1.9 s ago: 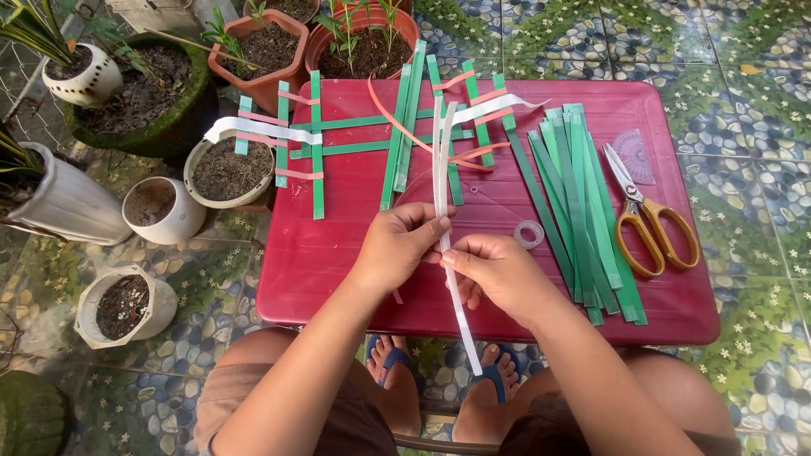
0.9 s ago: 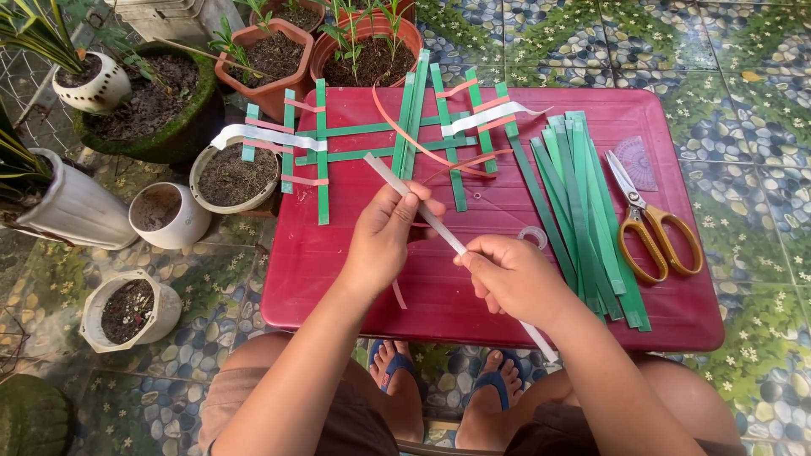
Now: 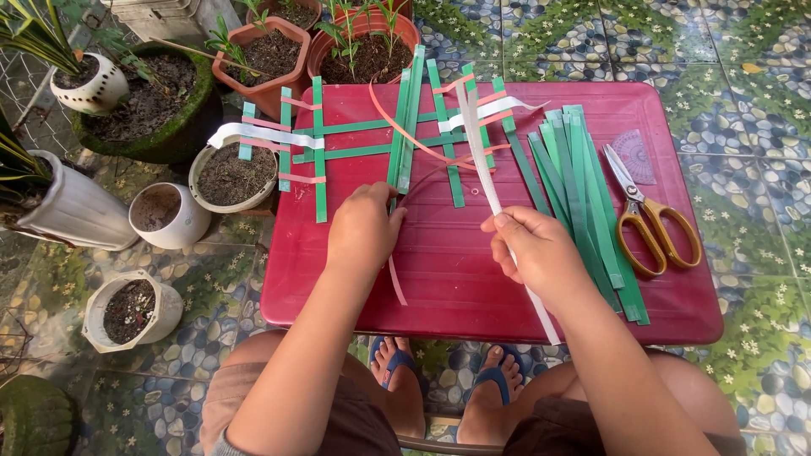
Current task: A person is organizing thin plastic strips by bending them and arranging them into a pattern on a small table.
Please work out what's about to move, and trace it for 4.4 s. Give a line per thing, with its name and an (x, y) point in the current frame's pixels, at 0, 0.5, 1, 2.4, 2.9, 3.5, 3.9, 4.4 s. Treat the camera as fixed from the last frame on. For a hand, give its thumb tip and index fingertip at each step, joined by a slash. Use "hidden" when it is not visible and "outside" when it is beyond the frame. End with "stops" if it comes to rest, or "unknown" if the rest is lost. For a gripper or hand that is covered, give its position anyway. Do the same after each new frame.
white plastic strips: (497, 213) (495, 220) (483, 218) (594, 168) (620, 171) (504, 206) (464, 216) (381, 181)
pink plastic strip: (400, 204) (405, 202) (436, 209) (521, 243) (537, 229) (432, 274) (445, 264) (374, 213)
left hand: (401, 214)/(392, 198) (401, 214)/(397, 212) (434, 219)/(436, 227) (473, 307)/(481, 289) (461, 303)/(471, 290) (447, 233)/(462, 230) (457, 228)/(475, 232) (388, 192)/(403, 198)
right hand: (501, 221)/(483, 232) (494, 222)/(479, 224) (479, 225)/(466, 221) (589, 174)/(570, 165) (618, 165)/(601, 159) (499, 212)/(489, 209) (468, 211)/(462, 219) (442, 158)/(449, 150)

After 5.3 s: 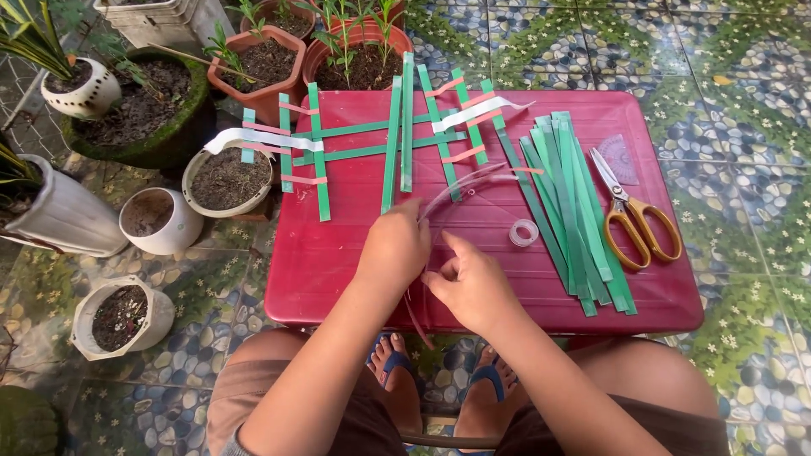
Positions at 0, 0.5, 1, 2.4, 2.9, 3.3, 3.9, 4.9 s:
white plastic strips: (424, 215) (461, 197) stops
pink plastic strip: (418, 222) (426, 323) stops
salmon-orange plastic strip: (456, 190) (462, 207) (511, 228) (517, 217) (514, 224) (507, 213) (423, 169) (491, 218)
left hand: (425, 225)/(422, 210) (440, 245)/(424, 243) (457, 247)/(453, 259) (454, 248)/(447, 267) (452, 251)/(447, 270) (448, 247)/(449, 269) (451, 216)/(451, 223) (466, 223)/(466, 229)
right hand: (423, 278)/(441, 234) (485, 249)/(474, 244) (477, 226)/(467, 250) (460, 238)/(458, 245) (455, 243)/(456, 247) (622, 168)/(609, 163) (466, 256)/(461, 256) (481, 223)/(483, 221)

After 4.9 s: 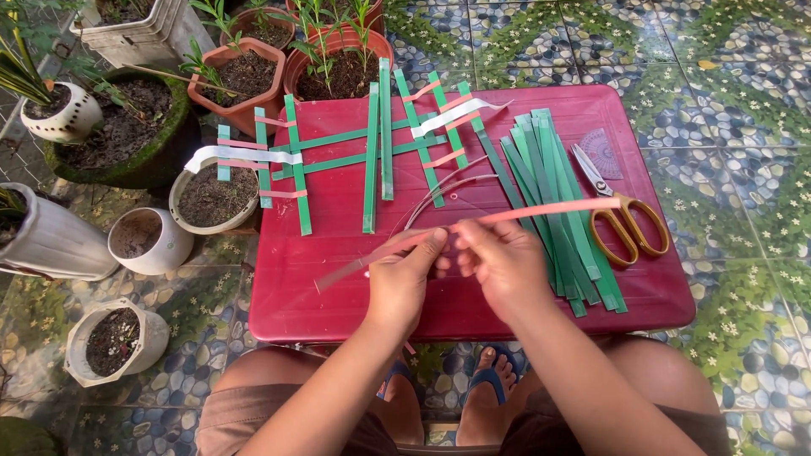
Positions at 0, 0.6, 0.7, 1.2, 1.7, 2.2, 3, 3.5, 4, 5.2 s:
salmon-orange plastic strip: (469, 223) (448, 221) (438, 217) (439, 217) (440, 217) (414, 206) (457, 212) (460, 238) (460, 233) (454, 233)
left hand: (444, 229)/(445, 235) (433, 226)/(434, 230) (426, 222)/(428, 225) (427, 221)/(429, 224) (430, 222)/(432, 224) (400, 206)/(410, 204) (404, 211)/(414, 212) (419, 219)/(428, 221) (425, 224)/(432, 224) (441, 229)/(444, 225)
right hand: (460, 228)/(462, 226) (485, 206)/(485, 203) (548, 179)/(546, 176) (529, 182)/(527, 179) (526, 183)/(520, 180) (550, 184)/(537, 171) (517, 199)/(508, 193) (452, 243)/(442, 229) (464, 237)/(460, 225) (457, 234)/(449, 227)

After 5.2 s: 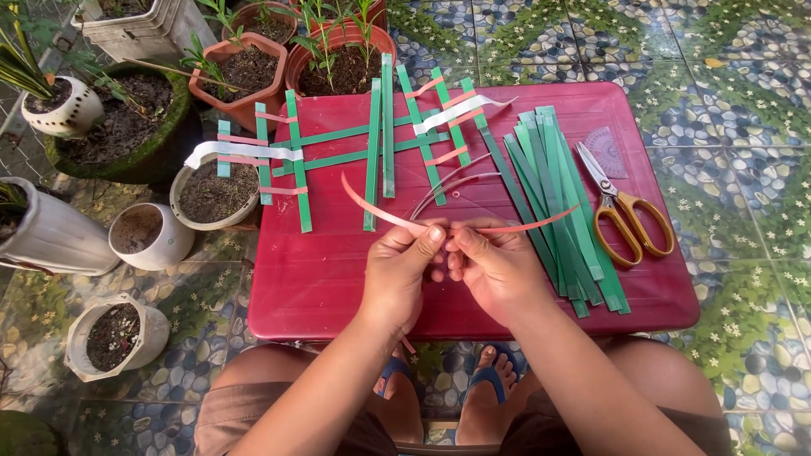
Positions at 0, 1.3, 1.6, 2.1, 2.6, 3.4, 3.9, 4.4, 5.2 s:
salmon-orange plastic strip: (456, 232) (485, 213) (478, 215) (491, 206) (462, 222) (482, 224) (559, 206) (567, 233) (561, 253)
left hand: (443, 228)/(446, 223) (298, 177)/(343, 171) (453, 235)/(457, 236) (299, 178)/(317, 172) (434, 221)/(435, 224) (425, 216)/(425, 219) (359, 215)/(349, 174) (452, 249)/(399, 206) (401, 241)/(414, 242)
right hand: (459, 233)/(451, 226) (495, 214)/(488, 208) (491, 216)/(484, 211) (504, 206)/(498, 199) (479, 223)/(472, 215) (483, 235)/(473, 218) (504, 209)/(505, 217) (509, 228)/(513, 236) (486, 241)/(491, 236)

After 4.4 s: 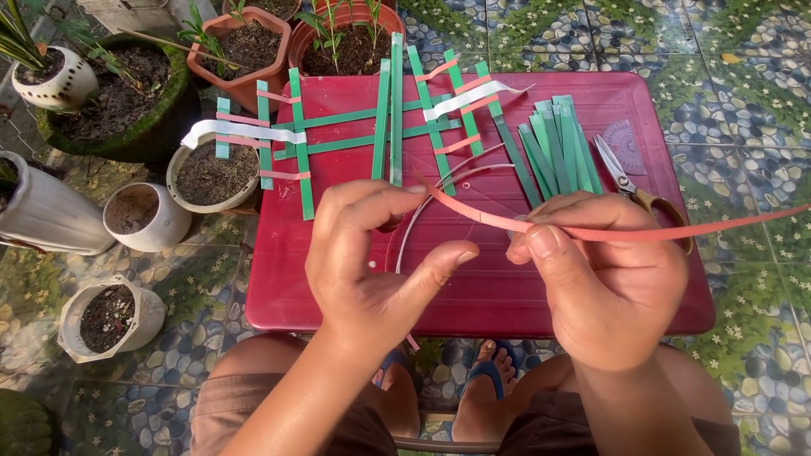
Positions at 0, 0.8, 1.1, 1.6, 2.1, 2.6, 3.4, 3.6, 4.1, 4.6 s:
salmon-orange plastic strip: (602, 236) (595, 258) (598, 219) (591, 225) (587, 226) (608, 210) (613, 207) (609, 210) (603, 207) (592, 206)
left hand: (473, 249)/(417, 199) (419, 239)/(431, 239) (425, 218)/(425, 213) (432, 216)/(442, 213) (445, 225)/(447, 244) (194, 237)/(224, 328) (417, 195)/(421, 176) (407, 190)/(404, 203) (380, 171)/(381, 175) (405, 190)/(402, 190)
right hand: (537, 227)/(539, 236) (509, 241)/(515, 235) (547, 215)/(547, 226) (532, 221)/(536, 225) (526, 221)/(524, 231) (558, 207)/(562, 216) (578, 215)/(569, 220) (576, 218)/(569, 224) (569, 217)/(559, 222) (558, 216)/(545, 228)

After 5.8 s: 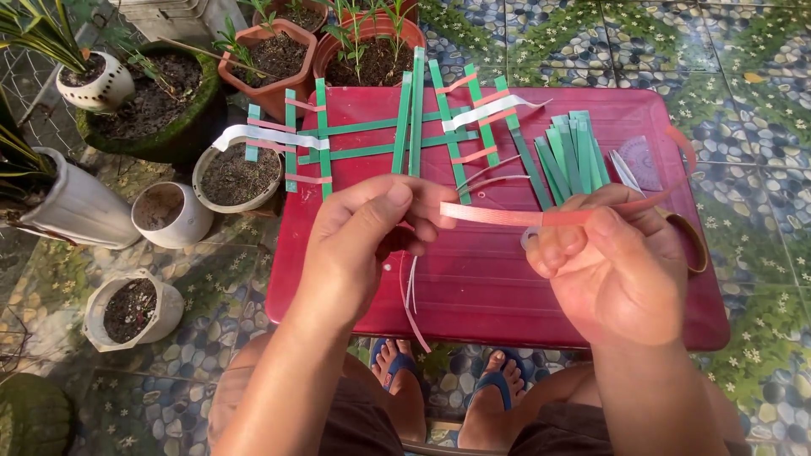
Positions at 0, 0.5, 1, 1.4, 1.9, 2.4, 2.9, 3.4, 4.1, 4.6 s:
salmon-orange plastic strip: (596, 214) (597, 216) (585, 216) (563, 219) (578, 219) (591, 201) (577, 212) (581, 221) (580, 210) (577, 218)
left hand: (403, 189)/(448, 194) (56, 159)/(134, 270) (386, 231)/(408, 253) (502, 244)/(511, 217) (486, 232)/(491, 246) (224, 287)/(117, 159) (500, 226)/(500, 233) (490, 219)/(482, 241) (476, 221)/(472, 251) (476, 206)/(480, 221)
right hand: (595, 217)/(572, 227) (594, 219)/(575, 230) (581, 219)/(559, 229) (557, 224)/(546, 227) (556, 222)/(546, 231) (577, 201)/(572, 215) (561, 212)/(555, 224) (544, 220)/(536, 229) (559, 210)/(553, 222) (535, 220)/(528, 222)

